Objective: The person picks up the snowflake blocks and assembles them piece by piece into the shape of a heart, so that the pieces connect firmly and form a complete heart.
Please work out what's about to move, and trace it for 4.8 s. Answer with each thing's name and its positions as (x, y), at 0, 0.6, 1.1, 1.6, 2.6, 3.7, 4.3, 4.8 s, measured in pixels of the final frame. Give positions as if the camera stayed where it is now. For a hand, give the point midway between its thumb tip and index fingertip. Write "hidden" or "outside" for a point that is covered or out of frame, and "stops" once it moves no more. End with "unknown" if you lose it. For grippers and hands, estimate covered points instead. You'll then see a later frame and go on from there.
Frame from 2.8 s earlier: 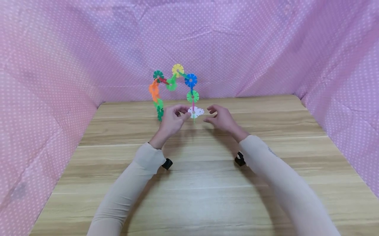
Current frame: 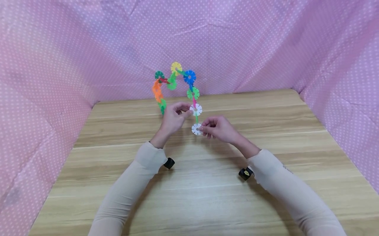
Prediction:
multicolored snowflake block chain: (172, 84) (173, 83) (173, 85) (171, 82) (169, 82) (180, 77) (196, 65) (196, 69)
white snowflake block: (197, 129) (197, 129) (197, 127) (197, 126) (198, 122) (203, 120) (215, 115) (216, 118)
left hand: (191, 109) (191, 109) (191, 110) (191, 109) (192, 107) (175, 104) (171, 112) (180, 116)
right hand: (199, 130) (200, 129) (200, 128) (199, 126) (199, 121) (204, 122) (216, 116) (217, 119)

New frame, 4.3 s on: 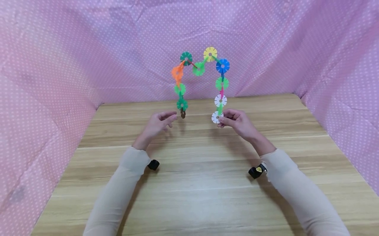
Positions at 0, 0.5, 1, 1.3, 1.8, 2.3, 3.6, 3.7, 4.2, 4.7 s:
white snowflake block: (217, 117) (218, 120) (216, 122) (212, 123) (206, 122) (202, 121) (203, 117) stops
left hand: (174, 114) (183, 118) (185, 118) (187, 116) (192, 113) (194, 112) (194, 110) stops
right hand: (218, 119) (219, 122) (218, 123) (214, 125) (207, 125) (204, 124) (206, 120) stops

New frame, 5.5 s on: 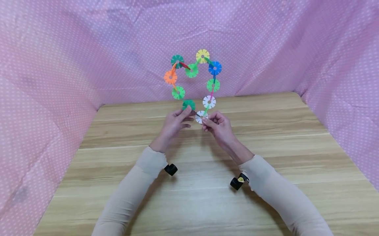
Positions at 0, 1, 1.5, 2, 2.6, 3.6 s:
multicolored snowflake block chain: (192, 71) (193, 79) (190, 86) (196, 95) (199, 98) (200, 110)
white snowflake block: (201, 117) (202, 125) (195, 132) (200, 140) (204, 140) (204, 146)
left hand: (190, 108) (168, 86) (165, 91) (170, 99) (175, 102) (180, 114)
right hand: (204, 119) (204, 128) (209, 124) (219, 100) (221, 102) (220, 114)

